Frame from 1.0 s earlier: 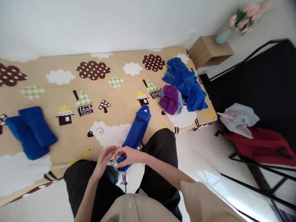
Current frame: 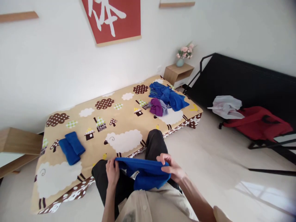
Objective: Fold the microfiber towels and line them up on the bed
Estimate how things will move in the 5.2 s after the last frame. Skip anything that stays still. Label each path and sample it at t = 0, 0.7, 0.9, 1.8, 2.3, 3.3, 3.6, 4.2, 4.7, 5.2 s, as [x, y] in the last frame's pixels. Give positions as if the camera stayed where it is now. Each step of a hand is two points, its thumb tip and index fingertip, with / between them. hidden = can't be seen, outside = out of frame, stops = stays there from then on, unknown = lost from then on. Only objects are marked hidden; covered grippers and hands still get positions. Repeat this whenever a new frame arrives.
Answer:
blue microfiber towel: [144, 171] [133, 171] [136, 171] [117, 162] [115, 140] [111, 118] [120, 127] [124, 132] [121, 133] [121, 133]
bunch of purple and grey towels: [158, 107] [158, 107] [158, 107] [158, 107] [158, 107] [158, 107] [158, 107] [158, 107] [158, 107] [166, 100]
left hand: [116, 160]/[117, 158] [90, 204]/[94, 199] [104, 206]/[102, 201] [40, 200]/[40, 197] unknown
right hand: [162, 170]/[165, 166] [174, 152]/[169, 152] [179, 149]/[173, 147] [166, 124]/[164, 123] [166, 113]/[164, 111] [149, 103]/[148, 102] [151, 119]/[150, 119] [157, 127]/[155, 128] [152, 120]/[149, 116] [161, 108]/[162, 107]

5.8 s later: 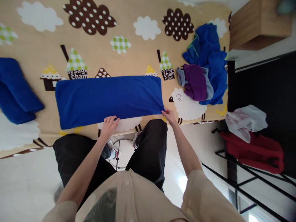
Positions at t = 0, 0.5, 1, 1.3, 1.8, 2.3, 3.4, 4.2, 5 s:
blue microfiber towel: [112, 99] [111, 101] [106, 100] [105, 100] [104, 101] [102, 99] [108, 96] stops
left hand: [116, 123]/[120, 120] [113, 126]/[114, 127] [113, 125]/[114, 125] [113, 125]/[113, 125] [113, 124]/[113, 124] [113, 124]/[113, 124] [103, 113]/[105, 107] [98, 112]/[98, 103] [110, 117]/[109, 108]
right hand: [161, 109]/[163, 111] [164, 108]/[165, 105] [121, 94]/[122, 83] [137, 85]/[138, 76] [156, 83]/[154, 82] [150, 82]/[150, 76] [118, 119]/[120, 109] [118, 118]/[119, 108] [117, 116]/[118, 107]

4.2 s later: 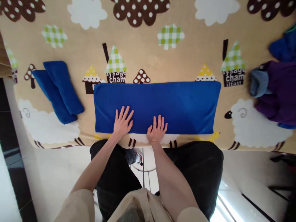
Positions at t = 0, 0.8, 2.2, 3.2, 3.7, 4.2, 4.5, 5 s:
blue microfiber towel: [156, 107] [156, 107] [144, 106] [154, 113] [169, 149] hidden hidden hidden
left hand: [132, 119]/[133, 108] [143, 126]/[143, 116] [158, 141]/[156, 136] [154, 135]/[156, 138] unknown
right hand: [151, 128]/[153, 116] [150, 125]/[152, 115] [154, 86]/[156, 81] unknown

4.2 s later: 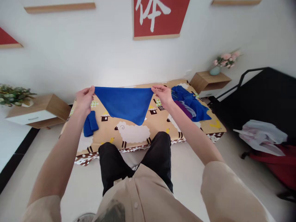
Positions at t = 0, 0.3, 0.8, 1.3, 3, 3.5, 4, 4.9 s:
blue microfiber towel: [125, 103] [123, 110] [130, 132] [128, 118] [132, 131] [133, 132] [133, 133] [133, 130]
left hand: [95, 84]/[96, 91] [93, 91]/[92, 97] [103, 127]/[101, 132] [107, 106]/[107, 110] [123, 139]/[120, 144] [121, 121]/[120, 123] unknown
right hand: [150, 87]/[152, 88] [153, 95]/[155, 92] [156, 123]/[156, 122] [144, 103]/[147, 102] unknown

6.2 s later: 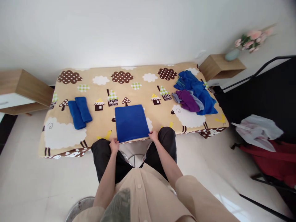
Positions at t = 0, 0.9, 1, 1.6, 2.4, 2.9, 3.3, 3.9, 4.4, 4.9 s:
left hand: [118, 141]/[117, 139] [118, 142]/[117, 140] [118, 142]/[117, 139] [125, 118]/[123, 113] [122, 138]/[119, 133] [122, 142]/[118, 140] [121, 143]/[119, 140] [119, 143]/[118, 140] [118, 135]/[117, 134] [117, 137]/[117, 137]
right hand: [149, 133]/[149, 133] [150, 136]/[149, 133] [149, 135]/[150, 130] [136, 116]/[136, 111] [146, 129]/[148, 125] [148, 135]/[149, 134] [146, 135]/[147, 135] [148, 138]/[147, 134] [147, 131]/[146, 129] [146, 133]/[147, 132]

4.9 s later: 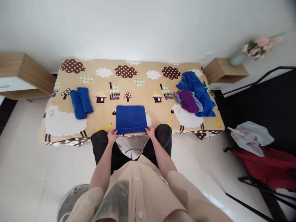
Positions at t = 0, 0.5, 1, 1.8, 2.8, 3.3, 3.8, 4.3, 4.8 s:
left hand: [117, 130]/[116, 130] [117, 131]/[116, 131] [118, 130]/[117, 130] [118, 131]/[116, 131] [120, 136]/[117, 132] [117, 133]/[117, 132] stops
right hand: [145, 128]/[146, 128] [146, 129]/[146, 130] [146, 128]/[146, 129] [147, 127]/[148, 128] [145, 135]/[145, 130] [146, 130]/[145, 130] stops

